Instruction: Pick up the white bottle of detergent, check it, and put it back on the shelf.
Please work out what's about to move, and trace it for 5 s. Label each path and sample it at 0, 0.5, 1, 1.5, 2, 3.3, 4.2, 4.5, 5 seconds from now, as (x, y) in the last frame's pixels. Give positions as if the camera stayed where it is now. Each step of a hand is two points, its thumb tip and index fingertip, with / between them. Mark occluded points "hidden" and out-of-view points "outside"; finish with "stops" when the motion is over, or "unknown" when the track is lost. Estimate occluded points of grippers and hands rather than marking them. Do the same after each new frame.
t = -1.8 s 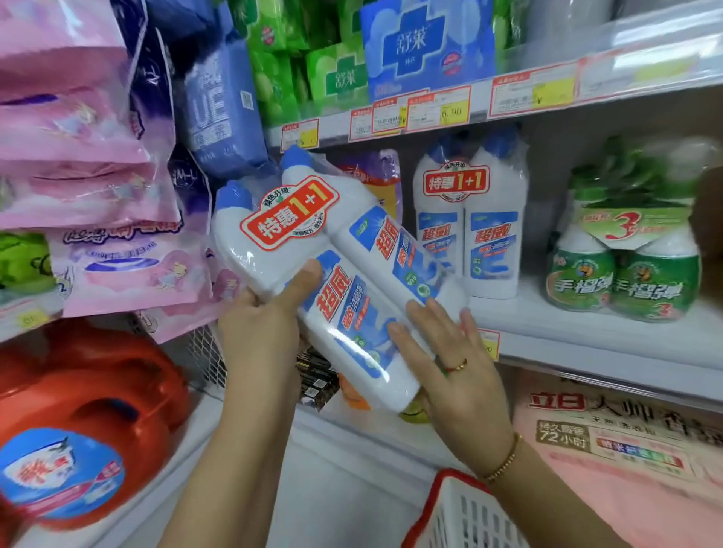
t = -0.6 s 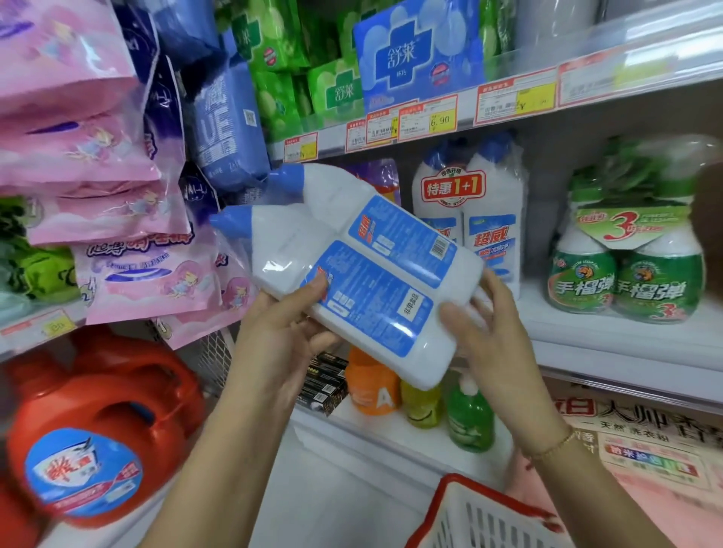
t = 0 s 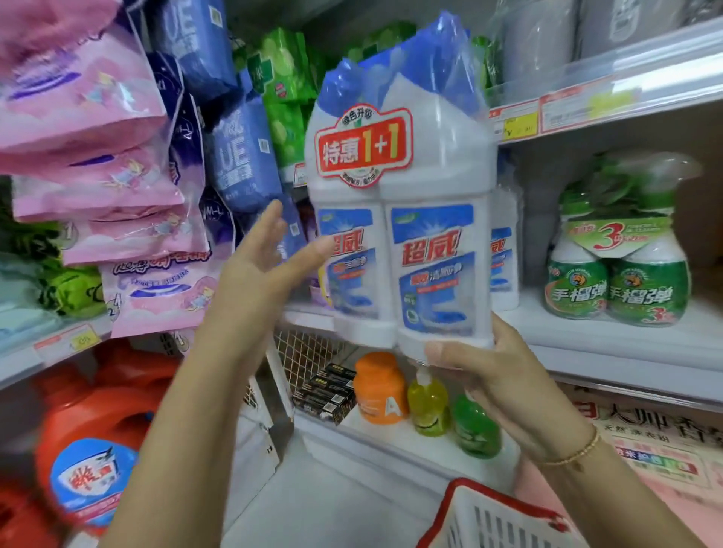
twin pack of white detergent bottles: (404, 198) (350, 308) (311, 335) (334, 510) outside hidden hidden hidden hidden
twin pack of white detergent bottles: (505, 243) (505, 243) (505, 243) (505, 243) (505, 243) (469, 234) (547, 285) (516, 256) (394, 245)
left hand: (344, 246)/(293, 189) (297, 276)/(307, 276) (254, 304)/(275, 290) (319, 512)/(311, 468) outside (465, 263)/(440, 252) (449, 303)/(447, 258) (448, 335)/(424, 273) (379, 267)/(359, 252)
right hand: (417, 358)/(414, 304) (441, 293)/(383, 318) (389, 360)/(364, 367) (383, 464)/(381, 425) (383, 527)/(378, 508) (525, 310)/(552, 327) (539, 302)/(564, 260) (525, 292)/(555, 228) (416, 343)/(391, 304)

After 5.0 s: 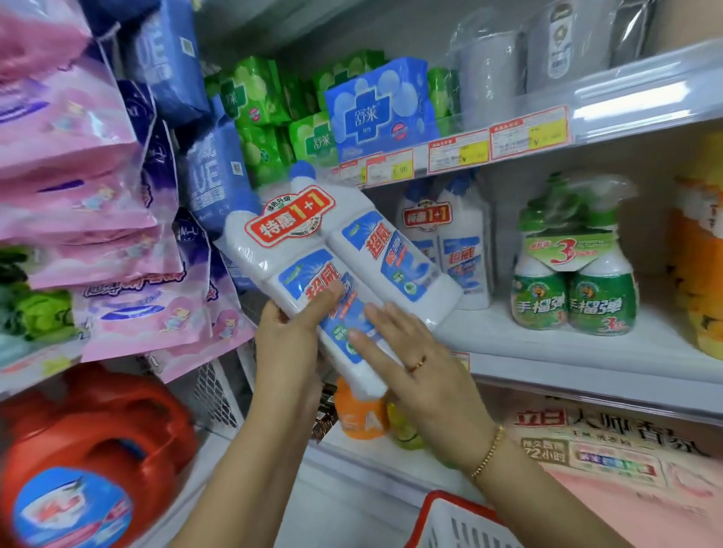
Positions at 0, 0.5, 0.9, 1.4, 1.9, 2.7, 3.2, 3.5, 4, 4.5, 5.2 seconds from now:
twin pack of white detergent bottles: (339, 277) (368, 260) (326, 275) (346, 194) (320, 314) (312, 380) (311, 500) (328, 535) outside (326, 543) (326, 543)
left hand: (342, 289)/(327, 274) (353, 307)/(338, 290) (334, 309)/(314, 286) (349, 257)/(314, 210) (257, 281)/(280, 284) (267, 372)/(271, 353) (281, 499)/(280, 462) (293, 538)/(298, 512) (300, 465)/(308, 461) (434, 278)/(429, 273) (443, 265)/(423, 249)
right hand: (383, 361)/(355, 324) (426, 300)/(431, 265) (381, 327)/(410, 245) (388, 319)/(411, 243) (405, 321)/(381, 318) (359, 404)/(352, 389) (337, 458)/(340, 445) (342, 505)/(352, 490) (338, 518)/(348, 502) (494, 326)/(515, 339) (482, 322)/(496, 312)

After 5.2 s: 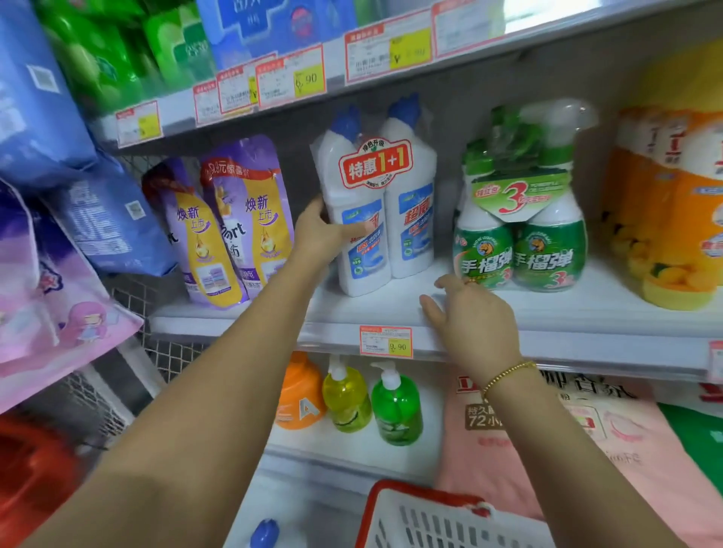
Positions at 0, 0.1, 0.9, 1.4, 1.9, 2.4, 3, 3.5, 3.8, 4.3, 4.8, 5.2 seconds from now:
twin pack of white detergent bottles: (376, 201) (380, 204) (314, 178) (257, 198) (271, 206) (212, 171) (213, 283) (143, 394) (98, 420) outside outside outside
left hand: (375, 223)/(350, 204) (370, 236)/(343, 212) (297, 257)/(246, 199) (199, 179)/(213, 173) (169, 227)/(206, 208) (164, 183)/(136, 155) (86, 240)/(125, 237) (23, 325)/(62, 322) unknown
right hand: (425, 288)/(439, 274) (418, 290)/(431, 265) (375, 213)/(435, 79) (302, 319)/(252, 277) (324, 222)/(340, 149) (296, 327)/(264, 196) (290, 368)/(256, 330) (186, 429)/(180, 410) (205, 470)/(205, 470) (269, 527)/(258, 506) (267, 543)/(255, 512) (268, 540)/(260, 515)

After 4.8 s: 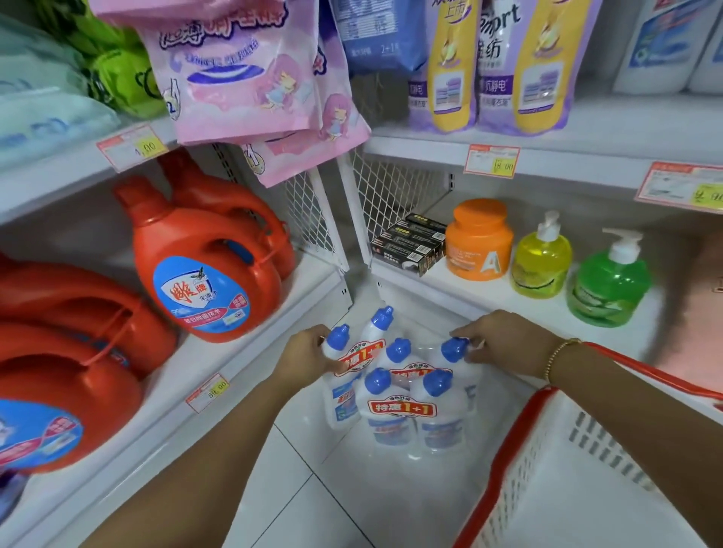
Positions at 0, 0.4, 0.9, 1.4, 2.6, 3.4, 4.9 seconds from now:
twin pack of white detergent bottles: (355, 367) (340, 382) hidden hidden hidden hidden hidden
twin pack of white detergent bottles: (676, 43) (676, 43) (676, 43) outside outside outside outside
left hand: (350, 363)/(339, 343) (333, 350)/(335, 336) outside/(703, 24) outside outside unknown
right hand: (460, 350)/(446, 325) (468, 346)/(456, 328) outside outside unknown

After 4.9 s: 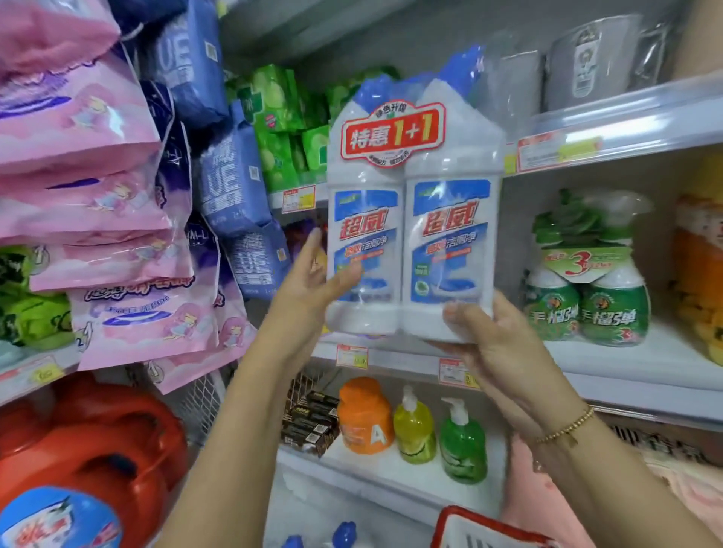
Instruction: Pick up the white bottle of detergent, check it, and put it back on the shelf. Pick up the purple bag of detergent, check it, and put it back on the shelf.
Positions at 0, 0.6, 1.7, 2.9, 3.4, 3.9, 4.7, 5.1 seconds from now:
twin pack of white detergent bottles: (412, 209) (386, 253) outside outside hidden hidden hidden hidden
purple Comfort detergent pouch: (355, 254) (355, 254) (355, 254) (355, 254) (355, 254) (356, 266) (397, 308) (404, 373)
left hand: (363, 265)/(336, 225) (370, 307)/(376, 307) outside outside (324, 343)/(320, 355) (363, 317)/(347, 299) (382, 364)/(407, 355) (415, 458)/(421, 423)
right hand: (439, 309)/(435, 282) (424, 249)/(406, 245) outside outside (400, 336)/(406, 339) (370, 266)/(374, 279) (432, 296)/(427, 295) (448, 346)/(437, 347)

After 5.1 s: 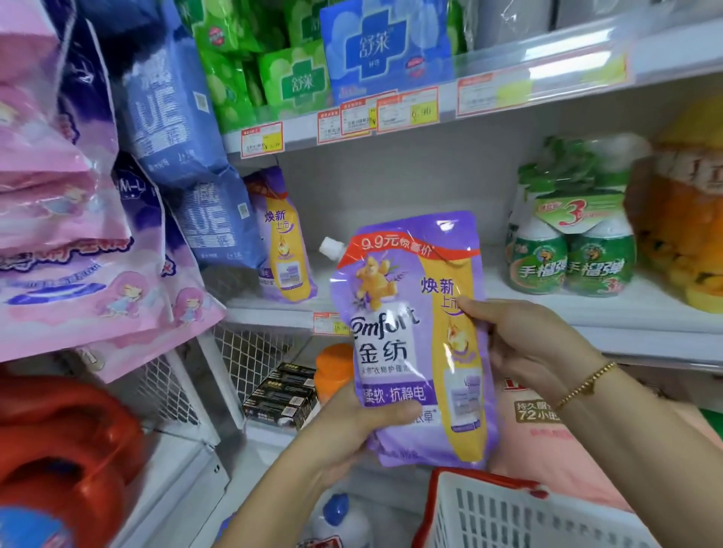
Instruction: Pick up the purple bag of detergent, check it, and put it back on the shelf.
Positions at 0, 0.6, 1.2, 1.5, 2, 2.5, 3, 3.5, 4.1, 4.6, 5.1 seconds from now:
purple Comfort detergent pouch: (413, 339) (337, 287) (252, 199) (305, 208) (244, 274) (273, 234) (282, 296) (335, 318) (346, 231) (371, 224) (351, 228)
left hand: (429, 430)/(424, 390) (405, 384)/(386, 332) (240, 242)/(325, 228) (299, 276)/(299, 241) (246, 270)/(277, 262) (249, 265)/(252, 252) (230, 256)/(279, 257) (289, 271)/(319, 272) (343, 288)/(333, 248) (353, 238)/(338, 214) (306, 269)/(298, 260)
right hand: (451, 305)/(440, 308) (389, 294)/(399, 220) (352, 360)/(377, 237) (389, 315)/(334, 286) (310, 414)/(299, 276) (323, 350)/(337, 279) (349, 284)/(317, 290) (385, 251)/(349, 297) (368, 338)/(385, 303) (379, 280)/(389, 262) (348, 274)/(359, 254)

